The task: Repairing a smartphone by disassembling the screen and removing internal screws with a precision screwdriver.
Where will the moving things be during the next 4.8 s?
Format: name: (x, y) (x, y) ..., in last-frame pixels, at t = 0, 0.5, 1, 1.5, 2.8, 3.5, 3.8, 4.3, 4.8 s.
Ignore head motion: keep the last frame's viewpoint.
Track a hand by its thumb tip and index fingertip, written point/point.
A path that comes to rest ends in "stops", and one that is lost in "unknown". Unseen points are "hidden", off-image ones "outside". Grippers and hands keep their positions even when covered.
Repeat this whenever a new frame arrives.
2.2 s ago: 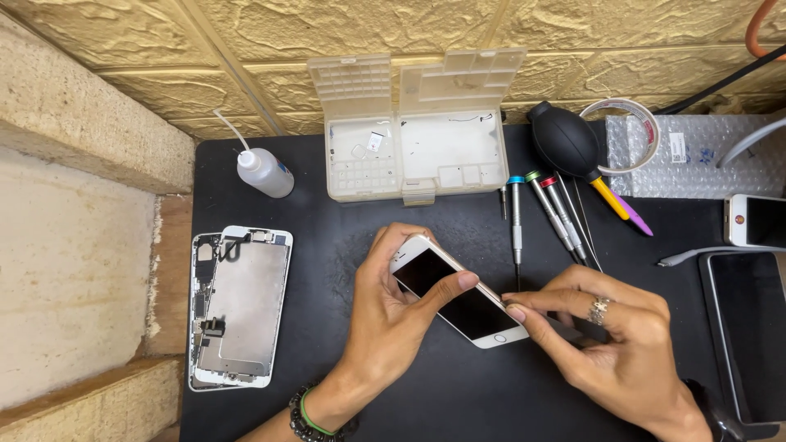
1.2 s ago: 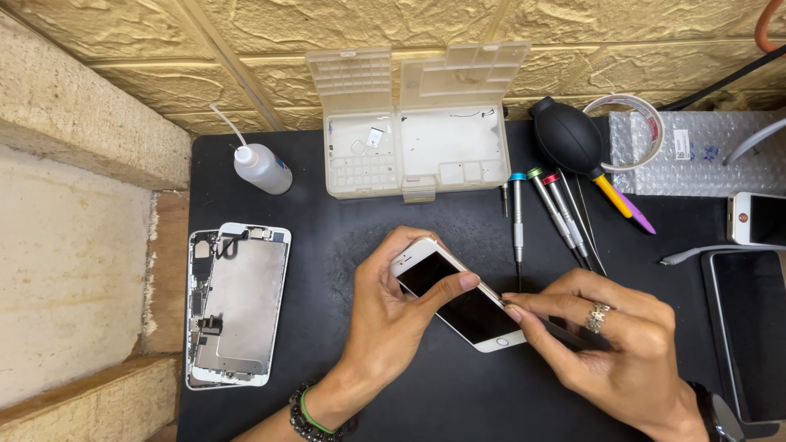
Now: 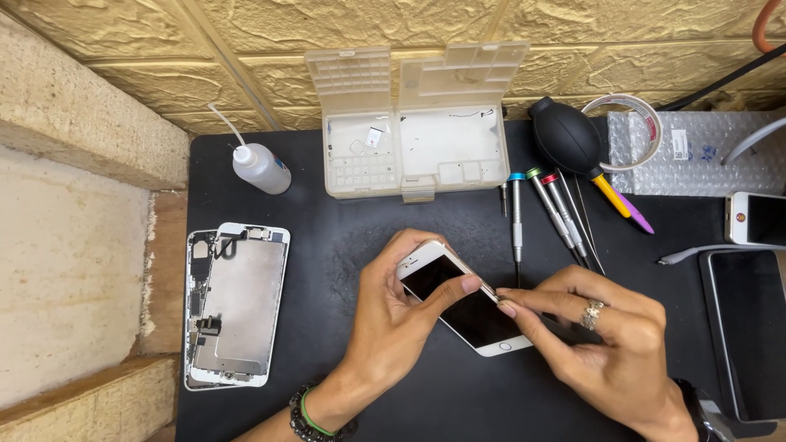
flat metal pry tool: (524, 306) (541, 300) (528, 307) (532, 290) (511, 268) (515, 273) (518, 270) (506, 271) (513, 267)
left hand: (480, 276)/(456, 265) (465, 264)/(458, 260) (472, 270)/(465, 262) (474, 273)/(466, 264) (469, 272)/(468, 259) (469, 271)/(472, 256) (471, 271)/(471, 250) stops
right hand: (505, 309)/(506, 296) (504, 300)/(505, 286) (504, 307)/(507, 294) (502, 297)/(499, 287) (478, 262)/(481, 244) (477, 264)/(477, 247) (486, 263)/(481, 252) (486, 270)/(485, 252) (480, 263)/(481, 253)

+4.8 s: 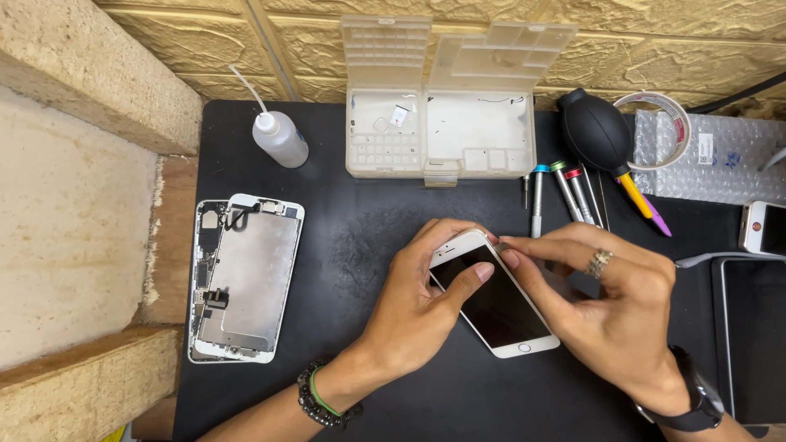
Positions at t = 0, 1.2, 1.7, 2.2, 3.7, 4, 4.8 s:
white smartphone: (494, 293) (495, 297) (497, 296) (496, 296) (487, 288) (466, 284) (473, 284)
flat metal pry tool: (538, 262) (531, 247) (546, 260) (537, 259) (616, 204) (621, 212) (629, 228)
left hand: (489, 262)/(494, 242) (491, 263)/(494, 235) (492, 266)/(496, 233) (490, 265)/(496, 231) (482, 249)/(481, 224) (468, 243)/(463, 212) (501, 315)/(470, 210)
right hand: (504, 255)/(506, 245) (501, 241)/(498, 233) (509, 236)/(512, 229) (501, 240)/(504, 231) (626, 197)/(609, 190) (632, 202)/(624, 195) (574, 231)/(590, 223)

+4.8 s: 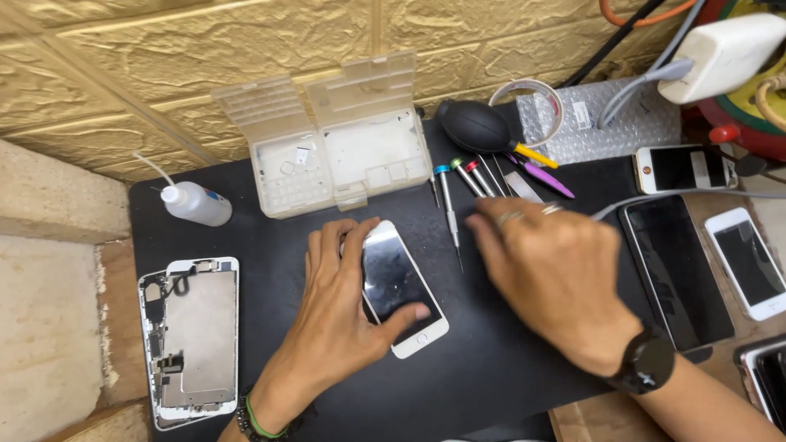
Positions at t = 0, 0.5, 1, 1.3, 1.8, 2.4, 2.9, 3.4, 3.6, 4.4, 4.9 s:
white smartphone: (398, 289) (401, 290) (403, 288) (404, 291) (402, 290) (391, 303) (382, 310) (381, 309) (381, 307) (385, 300) (387, 292)
left hand: (429, 310)/(380, 223) (420, 361)/(386, 230) (416, 358)/(391, 236) (417, 359)/(390, 233) (424, 353)/(387, 232) (399, 308)/(373, 248) (367, 302)/(370, 248) (353, 282)/(369, 241) (351, 270)/(368, 238) (358, 237)/(357, 220) (343, 235)/(343, 194)
right hand: (473, 219)/(486, 208) (451, 290)/(450, 276) (446, 286)/(445, 275) (445, 289)/(445, 276) (452, 284)/(448, 279) (446, 284)/(446, 281) (446, 284)/(445, 280) (445, 284)/(442, 282) (444, 284)/(443, 283) (438, 293)/(439, 291) (419, 325)/(435, 307)

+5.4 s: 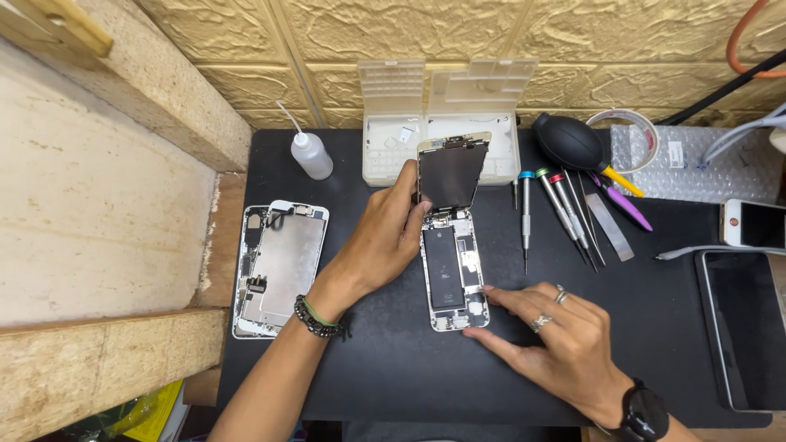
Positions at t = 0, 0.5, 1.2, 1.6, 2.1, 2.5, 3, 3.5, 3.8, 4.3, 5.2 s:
white smartphone: (453, 268) (448, 262) (410, 248) (397, 258) (454, 250) (454, 246) (454, 249) (451, 247) (449, 248) stops
red-capped precision screwdriver: (574, 220) (574, 220) (574, 220) (574, 220) (574, 220) (574, 220) (583, 182) (570, 178) (550, 141) (514, 155) (470, 141)
green-capped precision screwdriver: (561, 215) (561, 215) (561, 215) (561, 215) (561, 215) (561, 215) (562, 195) (545, 215) stops
left hand: (428, 201)/(423, 188) (432, 194)/(429, 192) (390, 186)/(381, 155) (362, 194)/(350, 168) (428, 193)/(425, 170) (429, 194)/(424, 169) (424, 193)/(416, 162) (424, 192)/(423, 168) (420, 194)/(420, 169) (420, 200)/(420, 183) (423, 195)/(419, 188)

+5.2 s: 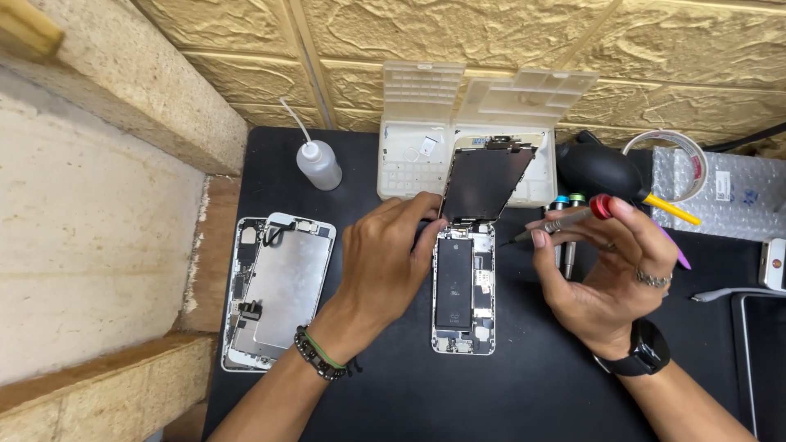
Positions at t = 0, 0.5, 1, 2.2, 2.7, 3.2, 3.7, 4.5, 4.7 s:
red-capped precision screwdriver: (559, 222) (502, 176) (464, 153) (456, 189) (465, 209) hidden hidden (477, 258) (460, 250)
right hand: (541, 230)/(614, 206) (525, 235)/(592, 214) (516, 236)/(579, 218) (515, 240)/(574, 235) (500, 247)/(559, 242) (505, 242)/(565, 234) (503, 250)/(558, 243) (506, 258)/(562, 257) (513, 245)/(575, 245)

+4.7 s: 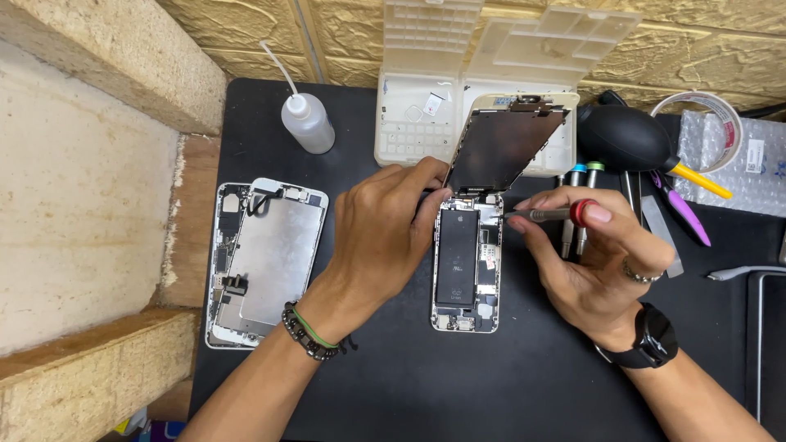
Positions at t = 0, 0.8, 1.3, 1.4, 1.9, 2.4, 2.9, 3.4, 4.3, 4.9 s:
red-capped precision screwdriver: (544, 215) (549, 209) (563, 195) (565, 195) (564, 196) (603, 175) (605, 168) (608, 169) (637, 170) (573, 201)
left hand: (443, 186)/(440, 185) (444, 187)/(439, 186) (443, 189)/(442, 186) (442, 190)/(444, 182) (442, 190)/(448, 165) (459, 200)/(442, 153) (494, 248)/(499, 212) (555, 289)/(522, 193) (570, 306)/(526, 201) (446, 163)/(445, 132)
right hand: (522, 216)/(599, 216) (522, 222)/(605, 211) (540, 208)/(615, 186) (543, 206)/(623, 182) (539, 205)/(613, 184) (561, 185)/(670, 162) (565, 178)/(671, 154) (567, 179)/(667, 159) (586, 174)/(702, 167) (535, 206)/(622, 195)

